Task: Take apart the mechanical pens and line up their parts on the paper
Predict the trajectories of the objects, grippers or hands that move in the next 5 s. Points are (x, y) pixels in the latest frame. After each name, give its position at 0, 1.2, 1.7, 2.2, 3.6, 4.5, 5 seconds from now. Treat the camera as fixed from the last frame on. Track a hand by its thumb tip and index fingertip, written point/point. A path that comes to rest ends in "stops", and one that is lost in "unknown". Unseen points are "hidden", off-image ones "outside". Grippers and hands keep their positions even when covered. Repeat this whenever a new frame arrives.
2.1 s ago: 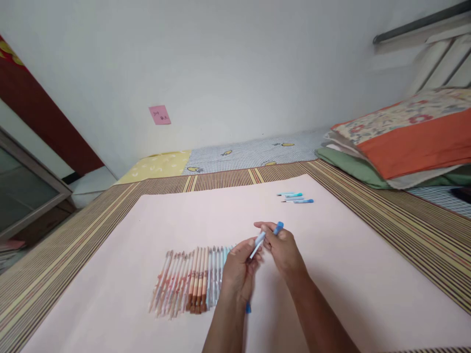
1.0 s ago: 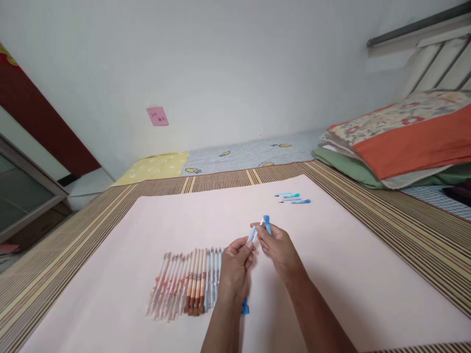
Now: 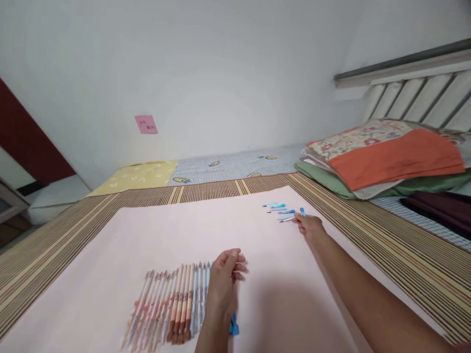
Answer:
blue pen upper barrel: (302, 213) hidden hidden (305, 215) (293, 231) (301, 218) (297, 219)

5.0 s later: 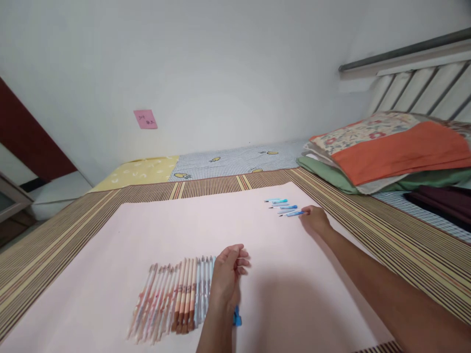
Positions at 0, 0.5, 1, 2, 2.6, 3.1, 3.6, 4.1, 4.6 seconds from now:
blue mechanical pen (upper barrel): hidden hidden (235, 306) (240, 305) (244, 262) (262, 234) (266, 229) stops
left hand: (241, 244)/(243, 247) (241, 245)/(242, 247) (190, 240)/(192, 237) (195, 243)/(196, 240) (227, 244)/(224, 243) (232, 245)/(230, 245) (245, 248)/(240, 246) (244, 246)/(244, 259) (241, 245)/(244, 265)
right hand: (301, 215)/(302, 211) (285, 216)/(286, 214) (270, 232)/(269, 233) (243, 283)/(240, 275) (247, 261)/(243, 264) (259, 235)/(253, 232) (253, 233)/(251, 240) (254, 232)/(254, 243) (255, 235)/(253, 243)

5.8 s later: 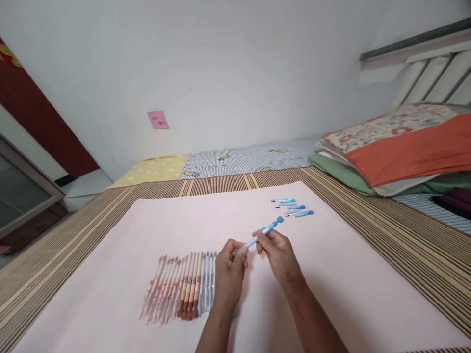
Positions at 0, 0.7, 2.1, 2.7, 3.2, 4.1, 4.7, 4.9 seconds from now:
blue mechanical pen (upper barrel): (272, 227) (269, 227) (277, 225) (284, 241) (280, 240) (299, 239) (297, 238) (296, 238)
pale blue pen lower barrel: hidden hidden (246, 243) (244, 243) (250, 243) (232, 246) (223, 254) (222, 254)
left hand: (247, 245)/(246, 257) (246, 243)/(242, 247) (240, 240)/(244, 251) (237, 239)/(243, 251) (244, 244)/(241, 253) (230, 239)/(233, 254) (225, 240)/(224, 256) (224, 240)/(224, 257)
right hand: (257, 232)/(254, 237) (256, 232)/(249, 233) (263, 227)/(258, 228) (273, 227)/(269, 227) (258, 228)/(256, 234) (286, 220)/(277, 227) (281, 222)/(274, 228) (280, 222)/(274, 228)

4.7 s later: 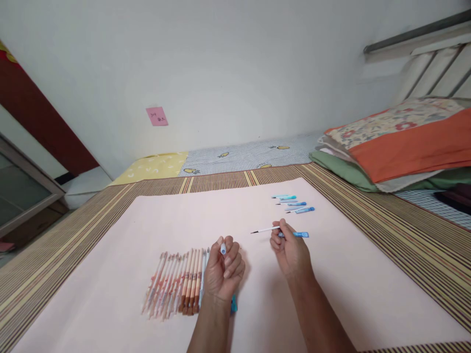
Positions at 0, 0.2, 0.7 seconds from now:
pale blue pen lower barrel: (223, 250) (222, 250) (232, 238)

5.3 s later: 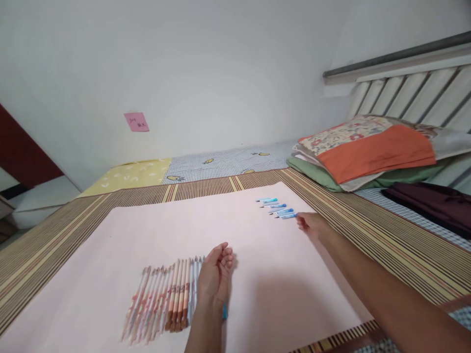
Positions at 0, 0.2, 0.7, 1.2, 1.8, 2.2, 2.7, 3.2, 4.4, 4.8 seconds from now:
turquoise mechanical pen (upper barrel): hidden hidden hidden hidden (223, 302) (223, 302) (223, 302) (223, 302) (243, 226) (255, 226)
left hand: (222, 247)/(225, 244) (221, 247)/(225, 244) (221, 247)/(225, 244) (220, 247)/(223, 244) (214, 246)/(218, 242) (194, 245)/(197, 240) (174, 249)/(173, 243) (180, 248)/(179, 243) (217, 242)/(216, 242) (231, 246)/(226, 243)

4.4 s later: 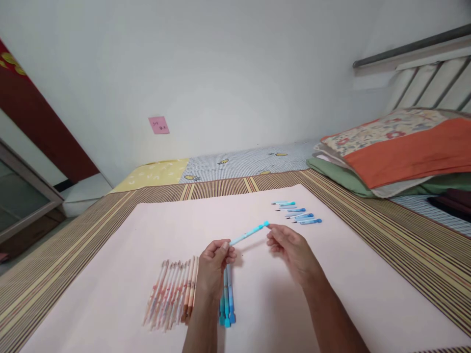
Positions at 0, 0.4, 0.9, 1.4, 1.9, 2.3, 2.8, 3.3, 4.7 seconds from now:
turquoise mechanical pen (upper barrel): (258, 228) (271, 229) (274, 229) (270, 230) (278, 226) (283, 225) (287, 241) (281, 243) (292, 238)
pale turquoise pen lower barrel: hidden hidden hidden hidden (246, 247) (249, 246) (247, 244) (243, 241) (233, 245)
white pen refill: hidden hidden hidden hidden (258, 239) (263, 236) (261, 232) (256, 228) (267, 234)
left hand: (231, 243)/(230, 242) (245, 247)/(240, 244) (242, 243)/(246, 259) (239, 239)/(249, 263) (236, 239)/(244, 257) (241, 244)/(239, 258) (241, 245)/(237, 256) (237, 243)/(235, 253) (229, 238)/(233, 251)
right hand: (270, 228)/(267, 228) (256, 234)/(253, 236) (258, 234)/(255, 237) (256, 236)/(253, 239) (263, 230)/(260, 232) (270, 226)/(265, 228) (269, 228)/(267, 228) (274, 221)/(261, 231) (275, 223)/(269, 230)

